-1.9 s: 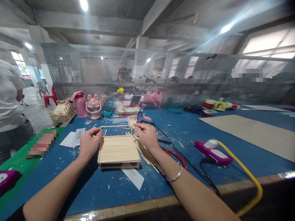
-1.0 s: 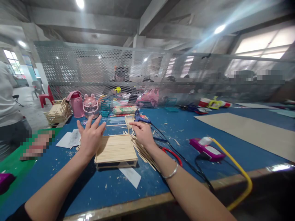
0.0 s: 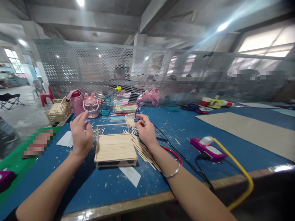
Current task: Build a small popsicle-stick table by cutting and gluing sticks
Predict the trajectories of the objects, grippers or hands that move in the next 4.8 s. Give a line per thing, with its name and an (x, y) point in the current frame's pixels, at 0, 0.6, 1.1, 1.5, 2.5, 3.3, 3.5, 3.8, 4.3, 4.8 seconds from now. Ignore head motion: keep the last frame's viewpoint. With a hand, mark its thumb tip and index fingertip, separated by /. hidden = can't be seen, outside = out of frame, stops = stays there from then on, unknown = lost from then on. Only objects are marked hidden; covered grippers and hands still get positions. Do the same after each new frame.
popsicle-stick table model: (116, 149) (116, 149) (116, 149) (116, 149) (116, 149) (110, 143) (111, 143) (113, 143) (114, 144) (117, 145)
left hand: (91, 122)/(90, 113) (97, 128)/(96, 125) (96, 128)/(96, 126) (97, 129)/(97, 127) (90, 126)/(90, 132) (100, 139)/(93, 130) unknown
right hand: (136, 123)/(135, 116) (135, 125)/(131, 122) (134, 125)/(129, 123) (134, 125)/(129, 123) (133, 126)/(137, 131) (136, 143)/(134, 141) (137, 142)/(134, 142) (138, 140)/(135, 140) (128, 126)/(125, 123) (126, 125)/(123, 124)

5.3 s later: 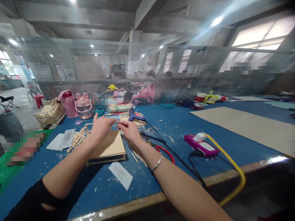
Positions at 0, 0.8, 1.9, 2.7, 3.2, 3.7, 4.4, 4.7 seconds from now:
left hand: (114, 122)/(117, 121) (94, 117)/(97, 111) (85, 131)/(87, 124) (85, 130)/(84, 123) (78, 118)/(78, 124) unknown
right hand: (118, 125)/(115, 125) (119, 126)/(118, 121) (123, 127)/(120, 120) (123, 124)/(121, 118) (126, 105)/(129, 111) (123, 115)/(122, 116) (118, 119)/(117, 122) (118, 119)/(117, 122)

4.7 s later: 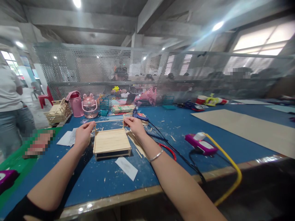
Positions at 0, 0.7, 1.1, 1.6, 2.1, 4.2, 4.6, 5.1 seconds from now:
popsicle-stick table model: (112, 142) (112, 142) (112, 142) (112, 141) (108, 137) (110, 135) stops
left hand: (96, 122)/(95, 122) (84, 120)/(84, 124) (91, 124)/(90, 128) (95, 136)/(96, 132) (95, 144)/(91, 143) (100, 150)/(96, 148) (112, 147)/(110, 148) (112, 146)/(117, 144)
right hand: (124, 119)/(123, 121) (133, 112)/(134, 116) (133, 108)/(135, 115) (130, 155)/(131, 147) (124, 132)/(121, 133) unknown

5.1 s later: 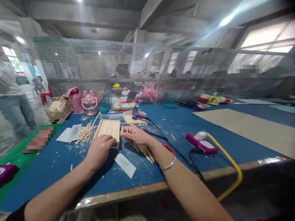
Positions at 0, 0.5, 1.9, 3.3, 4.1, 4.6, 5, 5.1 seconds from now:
short wooden stick: (122, 130) (118, 139) (116, 140) (124, 119) (120, 118) (119, 118) (119, 120) (119, 121)
left hand: (111, 143)/(116, 142) (115, 142)/(116, 142) (113, 141)/(115, 141) (117, 139)/(117, 140) stops
right hand: (121, 133)/(124, 137) (117, 139)/(123, 143) (116, 141)/(118, 144) (124, 121)/(126, 122) (117, 118)/(117, 120) stops

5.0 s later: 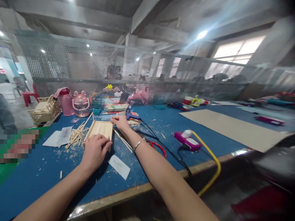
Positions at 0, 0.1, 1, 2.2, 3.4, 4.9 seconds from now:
short wooden stick: (112, 121) (112, 122) (112, 119) (117, 131) (125, 144) (125, 144)
short wooden stick: hidden hidden hidden hidden (79, 127) (107, 141)
left hand: (111, 142)/(110, 144) (111, 142)/(110, 144) (109, 143)/(108, 147) (92, 136)/(91, 138) (80, 131)/(83, 135) (106, 143)/(110, 144)
right hand: (111, 120)/(109, 121) (110, 121)/(109, 122) (111, 121)/(111, 123) (120, 134)/(119, 135) (132, 126)/(130, 127) (129, 124)/(127, 125)

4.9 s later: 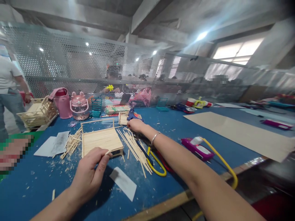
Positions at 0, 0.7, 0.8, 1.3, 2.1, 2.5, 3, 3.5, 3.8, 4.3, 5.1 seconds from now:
short wooden stick: (108, 153) (111, 153) (111, 152) (113, 155) (114, 157) (115, 157) (116, 157) (118, 160) (119, 163) (117, 164) (115, 165)
left hand: (108, 157)/(112, 157) (110, 157)/(115, 156) (110, 157)/(115, 154) (111, 159)/(117, 154) (113, 162)/(118, 160) (114, 162)/(119, 159) (114, 162)/(120, 158) (116, 165)/(119, 170) (117, 166)/(115, 178) (115, 166)/(115, 178) (114, 167)/(109, 179)
right hand: (131, 128)/(129, 129) (137, 129)/(135, 130) (138, 131)/(136, 131) (133, 125)/(130, 126) (144, 139)/(146, 138) (146, 142)/(148, 144) (145, 146)/(148, 148) (140, 152)/(139, 148) (140, 149)/(139, 147) (140, 141)/(139, 143) (144, 155)/(146, 156)

